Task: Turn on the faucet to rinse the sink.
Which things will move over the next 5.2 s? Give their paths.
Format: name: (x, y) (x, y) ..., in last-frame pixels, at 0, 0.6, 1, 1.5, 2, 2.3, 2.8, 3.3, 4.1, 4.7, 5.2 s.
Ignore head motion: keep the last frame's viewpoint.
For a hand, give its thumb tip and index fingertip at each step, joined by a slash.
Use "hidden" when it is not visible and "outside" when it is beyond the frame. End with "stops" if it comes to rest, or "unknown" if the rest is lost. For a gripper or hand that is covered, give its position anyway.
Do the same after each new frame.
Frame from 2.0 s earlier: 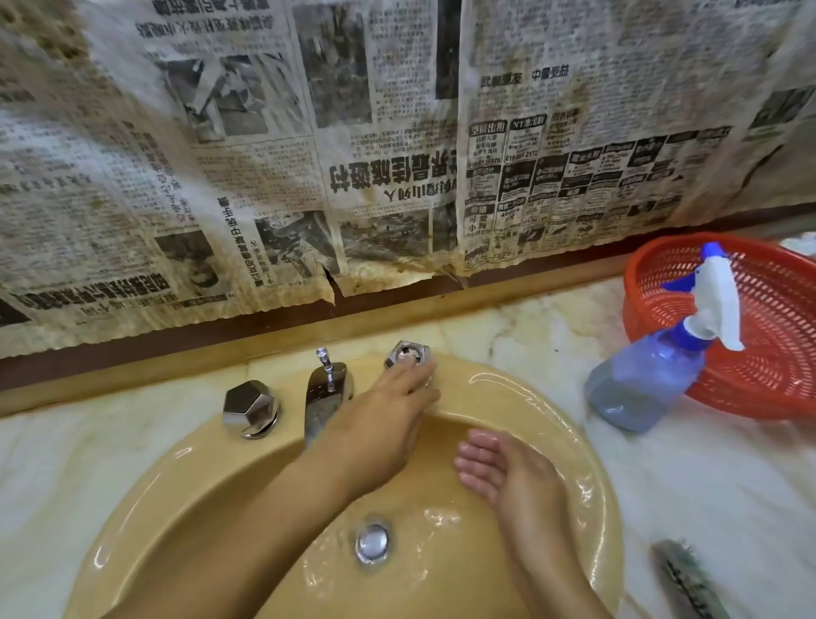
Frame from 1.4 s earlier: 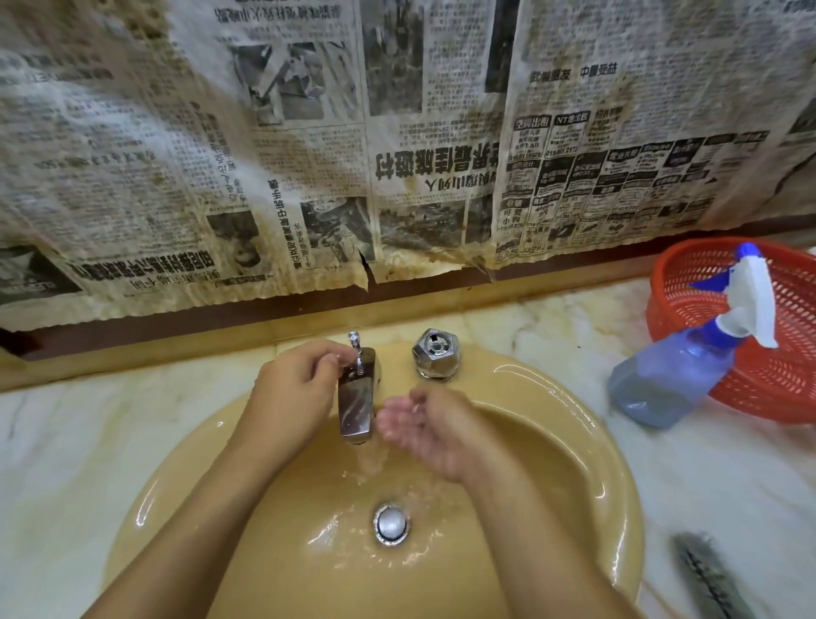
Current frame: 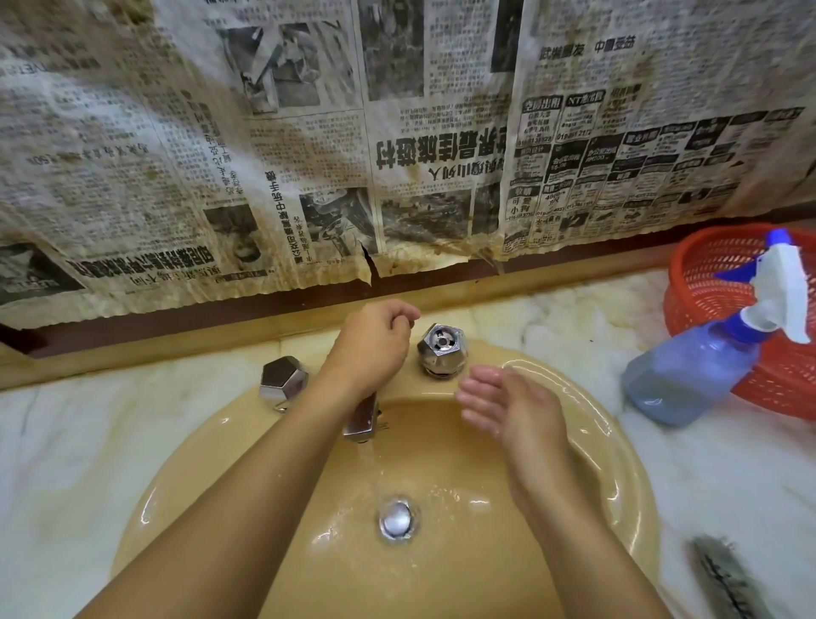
left hand: (397, 314)/(420, 312) (424, 312)/(445, 318) (540, 371)/(508, 338) (630, 523)/(620, 460) (352, 470)/(380, 439) (277, 475)/(302, 455) (379, 433)/(397, 433) (255, 388)/(263, 388) (295, 376)/(278, 360) (293, 376)/(283, 364) (284, 387)/(278, 370)
right hand: (505, 375)/(471, 376) (472, 379)/(444, 383) (632, 398)/(598, 402) (708, 446)/(664, 441) (450, 437)/(415, 455) (383, 421)/(358, 437) (368, 319)/(345, 347) (380, 429)/(354, 443) (436, 369)/(409, 316) (423, 357)/(435, 355) (475, 393)/(510, 321)

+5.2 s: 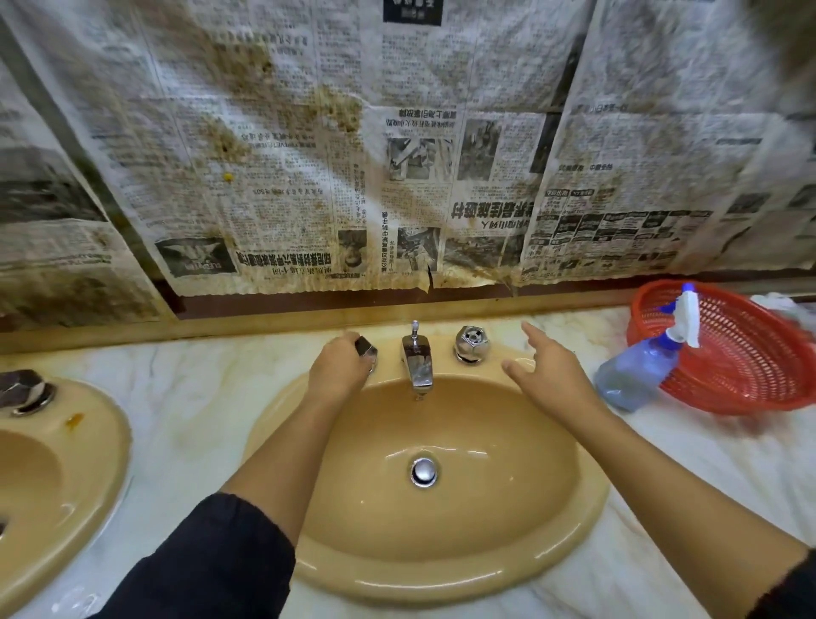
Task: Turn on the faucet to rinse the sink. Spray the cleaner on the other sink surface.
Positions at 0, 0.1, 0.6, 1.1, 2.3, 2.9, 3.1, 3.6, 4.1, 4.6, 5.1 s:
purple spray bottle: (641, 365) (641, 365) (641, 365) (641, 365) (603, 547) outside outside outside outside outside outside
green-handled scrub brush: (656, 517) (656, 517) (656, 517) (656, 517) outside outside outside outside outside outside outside
left hand: (370, 353)/(362, 343) (378, 350)/(366, 328) (567, 431)/(567, 405) (678, 501)/(635, 486) outside outside outside outside outside outside outside
right hand: (504, 362)/(526, 322) (530, 365)/(551, 322) (719, 381)/(746, 327) (674, 355)/(703, 295) (631, 547)/(648, 444) outside outside outside/(52, 499) outside outside outside

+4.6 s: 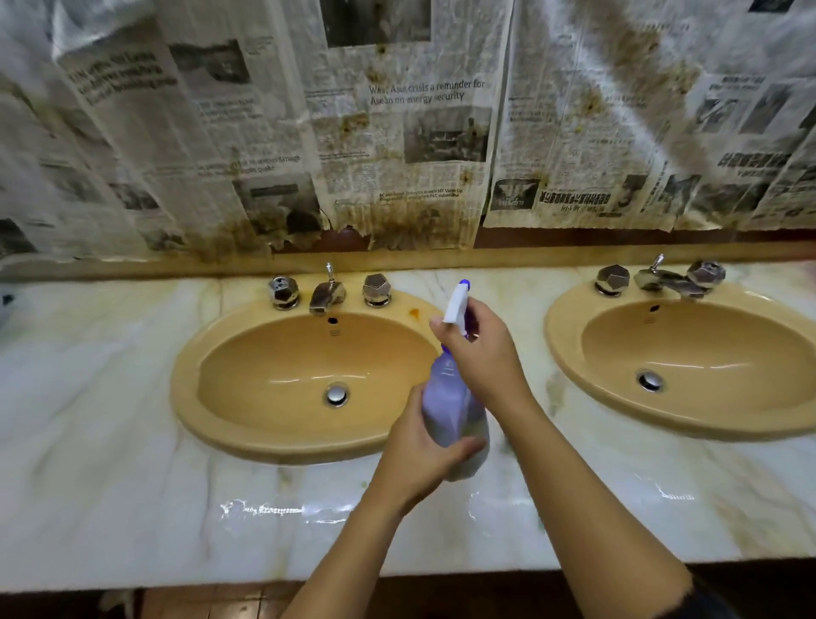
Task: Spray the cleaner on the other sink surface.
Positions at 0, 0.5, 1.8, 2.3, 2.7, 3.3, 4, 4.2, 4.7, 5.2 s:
purple spray bottle: (450, 398) (414, 395) (395, 371) (395, 378) (393, 378) (378, 355) (377, 362) (376, 349) (355, 362) (337, 367)
green-handled scrub brush: (523, 440) (518, 421) stops
left hand: (480, 436)/(451, 387) (428, 412)/(405, 398) (393, 394)/(381, 381) (394, 392)/(383, 382) (395, 383)/(384, 375) (381, 371)/(364, 359) (378, 375)/(371, 358) (377, 360)/(361, 352) (355, 370)/(340, 366) (331, 380)/(317, 373)
right hand: (434, 318)/(444, 324) (386, 319)/(400, 336) (376, 326)/(386, 316) (388, 329)/(398, 331) (384, 325)/(386, 338) (364, 301)/(363, 311) (364, 310)/(364, 319) (364, 296)/(362, 305) (338, 304)/(333, 303) (323, 308)/(322, 317)

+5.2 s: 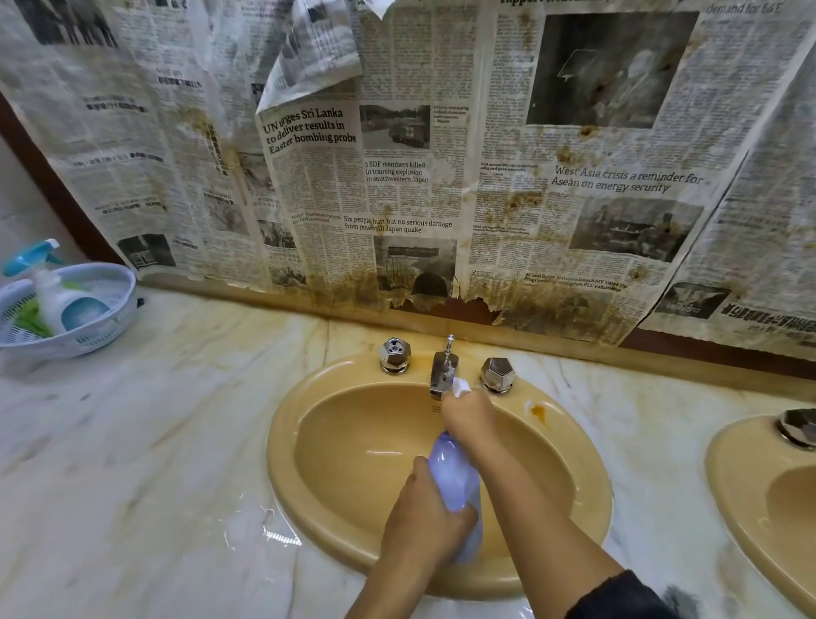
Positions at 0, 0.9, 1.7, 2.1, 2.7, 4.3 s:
purple spray bottle: (454, 470) (409, 470) (366, 447) (350, 446) (309, 494) outside
left hand: (463, 505)/(442, 486) (411, 499)/(390, 475) (364, 476)/(342, 455) (348, 476)/(327, 454) (303, 533)/(291, 505) outside
right hand: (449, 395)/(445, 405) (409, 399)/(404, 407) (377, 380)/(378, 392) (365, 380)/(363, 392) (323, 411)/(315, 426) outside/(363, 602)

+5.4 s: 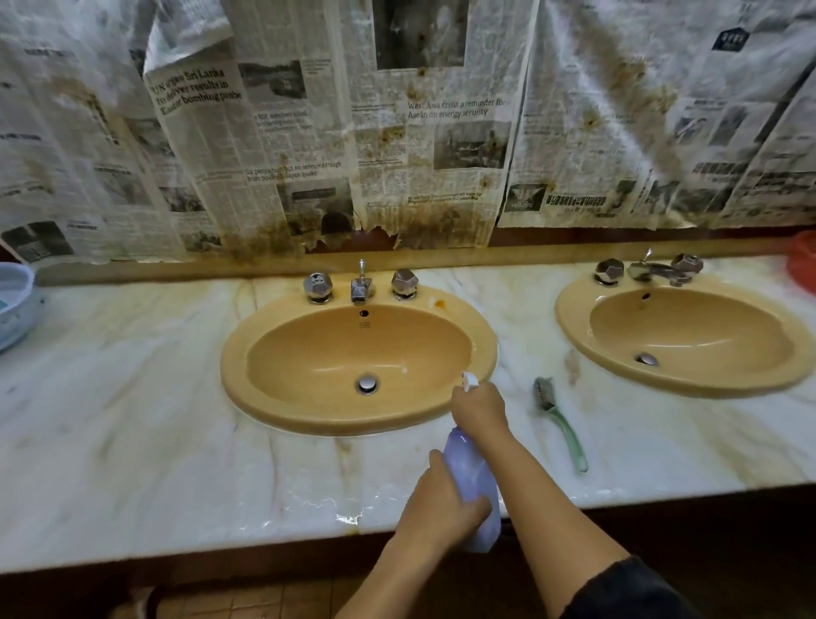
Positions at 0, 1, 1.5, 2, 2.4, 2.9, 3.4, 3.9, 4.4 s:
purple spray bottle: (469, 466) (468, 388) (457, 356) (439, 327) (437, 341) (412, 349) (381, 389) (336, 401) (330, 409)
left hand: (479, 493)/(456, 472) (475, 404)/(454, 389) (469, 364)/(445, 357) (455, 336)/(429, 332) (453, 352)/(428, 348) (366, 339)/(361, 348) (235, 399)/(220, 385) (236, 406)/(224, 392) (238, 409)/(222, 388)
right hand: (465, 392)/(454, 396) (466, 332)/(464, 323) (439, 304)/(436, 308) (417, 277)/(419, 285) (427, 295)/(423, 297) (388, 297)/(386, 298) (356, 322)/(355, 335) (312, 345)/(313, 354) (283, 363)/(289, 371)

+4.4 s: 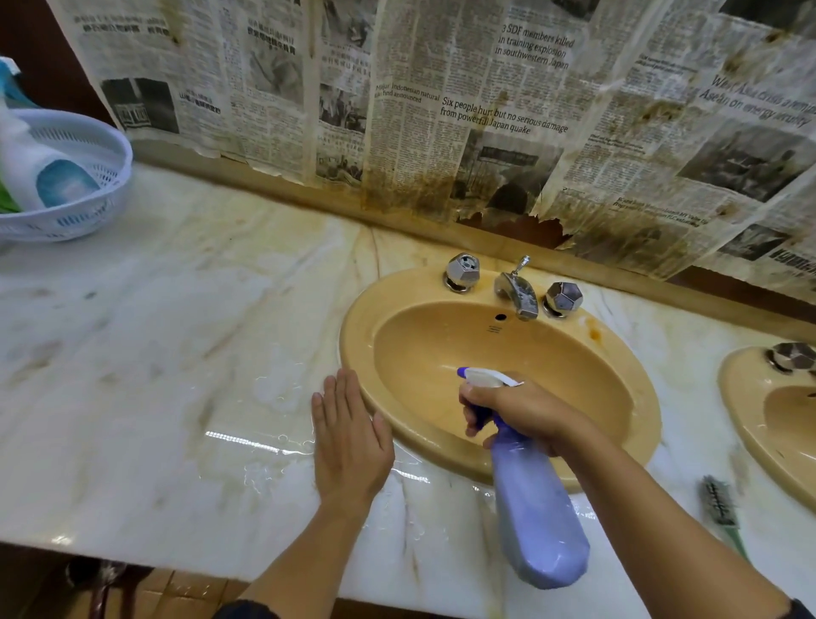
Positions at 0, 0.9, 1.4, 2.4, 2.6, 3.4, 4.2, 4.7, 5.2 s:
purple spray bottle: (530, 490) (690, 563) (754, 587) (626, 492) (603, 490) (685, 528) (653, 479) (610, 460) (583, 488)
right hand: (461, 393)/(466, 407) (572, 468)/(584, 487) (644, 476)/(649, 480) (579, 390)/(589, 407) (551, 391)/(553, 403) (579, 448)/(597, 460) (572, 404)/(580, 408) (551, 372)/(562, 391) (514, 406)/(518, 415)

